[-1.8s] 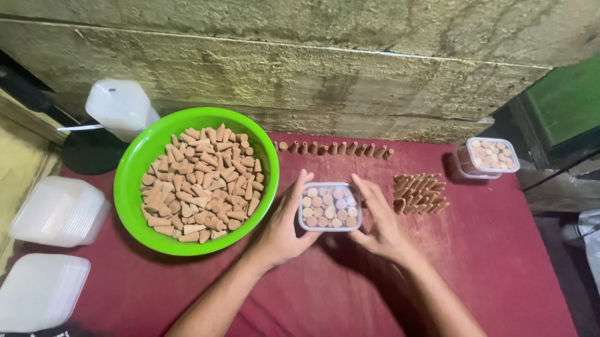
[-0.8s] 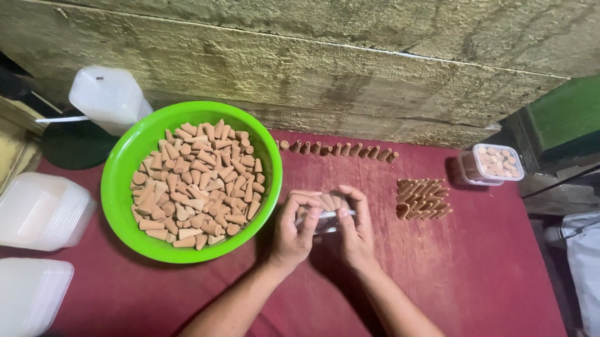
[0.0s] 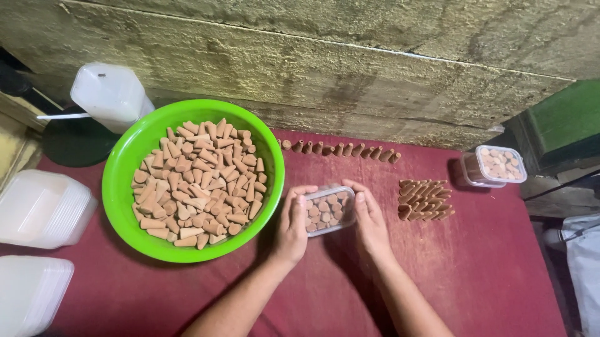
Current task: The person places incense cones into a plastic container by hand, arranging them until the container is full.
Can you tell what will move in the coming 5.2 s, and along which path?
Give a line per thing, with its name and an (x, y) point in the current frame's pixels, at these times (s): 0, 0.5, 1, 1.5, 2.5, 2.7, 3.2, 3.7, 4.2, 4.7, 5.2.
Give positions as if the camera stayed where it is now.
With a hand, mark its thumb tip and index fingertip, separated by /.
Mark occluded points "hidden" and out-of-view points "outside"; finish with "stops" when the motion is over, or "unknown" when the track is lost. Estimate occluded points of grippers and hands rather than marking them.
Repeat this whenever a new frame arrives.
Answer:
lidded plastic container of incense cones: (327, 211) (328, 217) (322, 225) (329, 220) (339, 233) (350, 242) (343, 215) (421, 285) (497, 282) (517, 222) (507, 213)
left hand: (304, 199)/(319, 193) (315, 201)/(320, 189) (305, 202)/(319, 199) (300, 205)/(315, 196) (322, 209)/(323, 217) (344, 239)/(339, 202) (335, 212)/(330, 183) (382, 312)/(386, 257) (455, 293)/(453, 255) (487, 249)/(476, 210) (471, 245)/(465, 212)
right hand: (359, 196)/(344, 184) (352, 196)/(334, 181) (338, 201)/(321, 191) (344, 220)/(341, 197) (357, 210)/(344, 205) (347, 216)/(345, 193) (339, 240)/(360, 181) (417, 283)/(419, 259) (478, 301)/(525, 270) (501, 238)/(535, 220) (494, 230)/(519, 207)

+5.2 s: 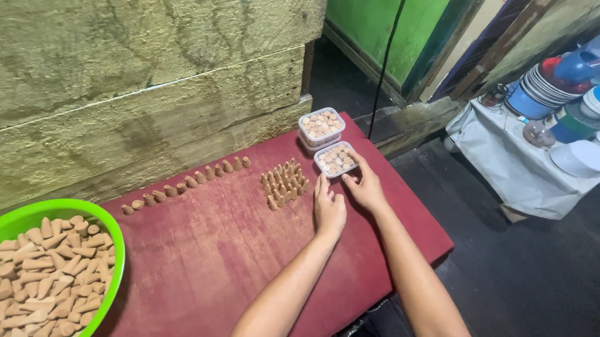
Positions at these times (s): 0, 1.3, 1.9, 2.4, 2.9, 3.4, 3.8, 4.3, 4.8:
empty clear plastic container: outside outside outside outside outside outside (10, 298) (121, 250) (133, 246)
left hand: (337, 199)/(322, 175) outside outside outside outside outside outside (31, 264)/(90, 211) (59, 246)/(109, 208)
right hand: (344, 177)/(349, 150) (104, 278)/(107, 276) (52, 299)/(31, 314) outside outside outside (84, 299)/(3, 278) (176, 301)/(120, 298) (189, 236)/(141, 215)

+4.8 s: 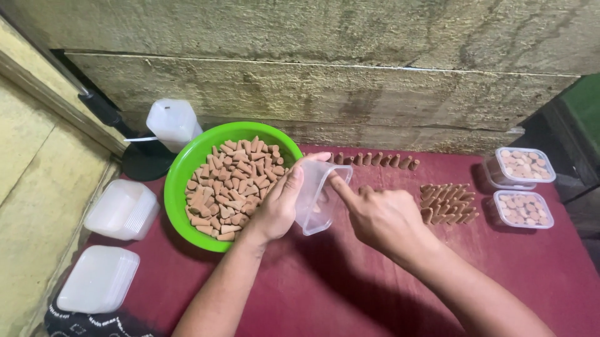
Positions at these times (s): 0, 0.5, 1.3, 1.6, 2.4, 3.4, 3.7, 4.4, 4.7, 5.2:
empty clear plastic container: (322, 196) (317, 191) (308, 188) (324, 199) (359, 210) (352, 210) (347, 216) (365, 209) (366, 204) (368, 205)
left hand: (295, 171)/(329, 158) (285, 166)/(321, 154) (270, 171)/(309, 148) (291, 180)/(330, 161) (327, 192)/(361, 176) (319, 184)/(356, 178) (306, 181)/(348, 175) (352, 191)/(372, 175) (348, 181)/(369, 170) (355, 191)/(374, 174)
right hand: (360, 210)/(333, 173) (332, 248)/(308, 197) (360, 238)/(361, 239) (383, 242)/(376, 237) (341, 285)/(341, 277) (340, 264)/(339, 223) (334, 258)/(337, 235) (387, 235)/(379, 211) (352, 259)/(344, 215) (342, 264)/(341, 213)

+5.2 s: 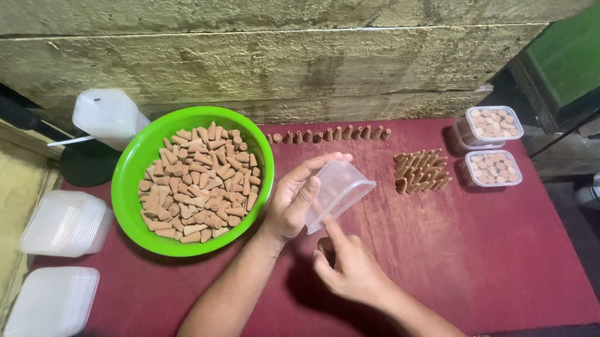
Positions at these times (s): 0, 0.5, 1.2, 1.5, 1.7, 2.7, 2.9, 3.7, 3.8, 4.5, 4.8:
empty clear plastic container: (337, 192) (327, 184) (327, 199) (319, 203) (321, 208) (300, 192) (301, 190) (316, 193) (325, 188) (319, 175) (321, 176)
left hand: (320, 181)/(340, 158) (305, 170)/(326, 144) (296, 196)/(313, 150) (288, 181)/(331, 165) (298, 185)/(334, 179) (269, 166)/(312, 158) (270, 167)/(312, 158) (266, 173)/(309, 158) (281, 162)/(331, 148) (294, 157)/(316, 144) (293, 165)/(314, 147)
right hand: (318, 254)/(312, 200) (344, 214)/(336, 189) (322, 233)/(324, 211) (334, 227)/(331, 217) (320, 266)/(308, 216) (342, 231)/(319, 202) (331, 257)/(306, 217) (324, 213)/(322, 196) (343, 202)/(336, 191) (333, 227)/(322, 208) (336, 215)/(339, 205)

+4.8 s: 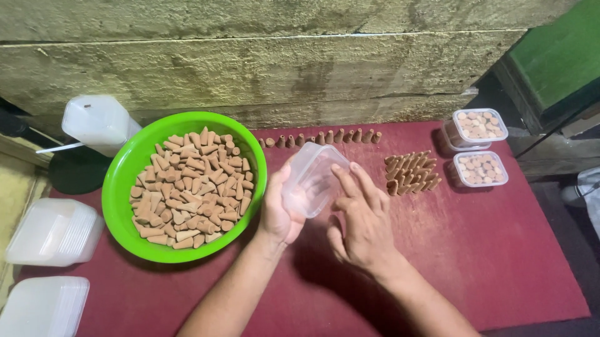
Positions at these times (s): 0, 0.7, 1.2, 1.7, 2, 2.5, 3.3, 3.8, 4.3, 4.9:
empty clear plastic container: (315, 179) (315, 196) (312, 199) (311, 201) (306, 200) (303, 199) (306, 199) (292, 202) stops
left hand: (288, 169)/(308, 151) (285, 170)/(316, 154) (284, 181)/(311, 162) (280, 181)/(312, 165) (277, 175)/(309, 162) (273, 174)/(305, 161) (277, 177)/(307, 163) (254, 182)/(288, 165) (252, 184)/(292, 170) (248, 185)/(288, 168)
right hand: (330, 217)/(333, 207) (310, 238)/(307, 215) (298, 236)/(302, 218) (294, 236)/(300, 211) (293, 251)/(292, 223) (287, 253)/(283, 225) (285, 238)/(288, 218) (314, 230)/(303, 200) (294, 265)/(277, 222) (295, 263)/(278, 219)

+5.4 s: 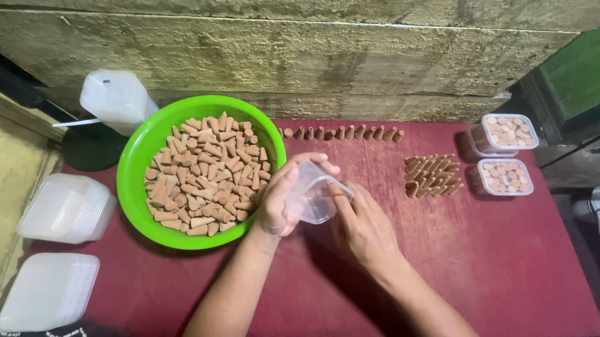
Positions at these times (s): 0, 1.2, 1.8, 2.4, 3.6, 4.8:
empty clear plastic container: (316, 192) (343, 205) (347, 203) (371, 189) (380, 203) (380, 195)
left hand: (293, 170)/(323, 154) (342, 193)/(351, 167) (308, 172)/(325, 160) (317, 182)/(330, 169) (363, 210)/(368, 196) (355, 205)/(336, 212)
right hand: (336, 210)/(327, 181) (329, 232)/(348, 182) (348, 227)/(366, 199) (400, 193)/(377, 160) (406, 199)/(386, 163) (391, 200)/(406, 166)

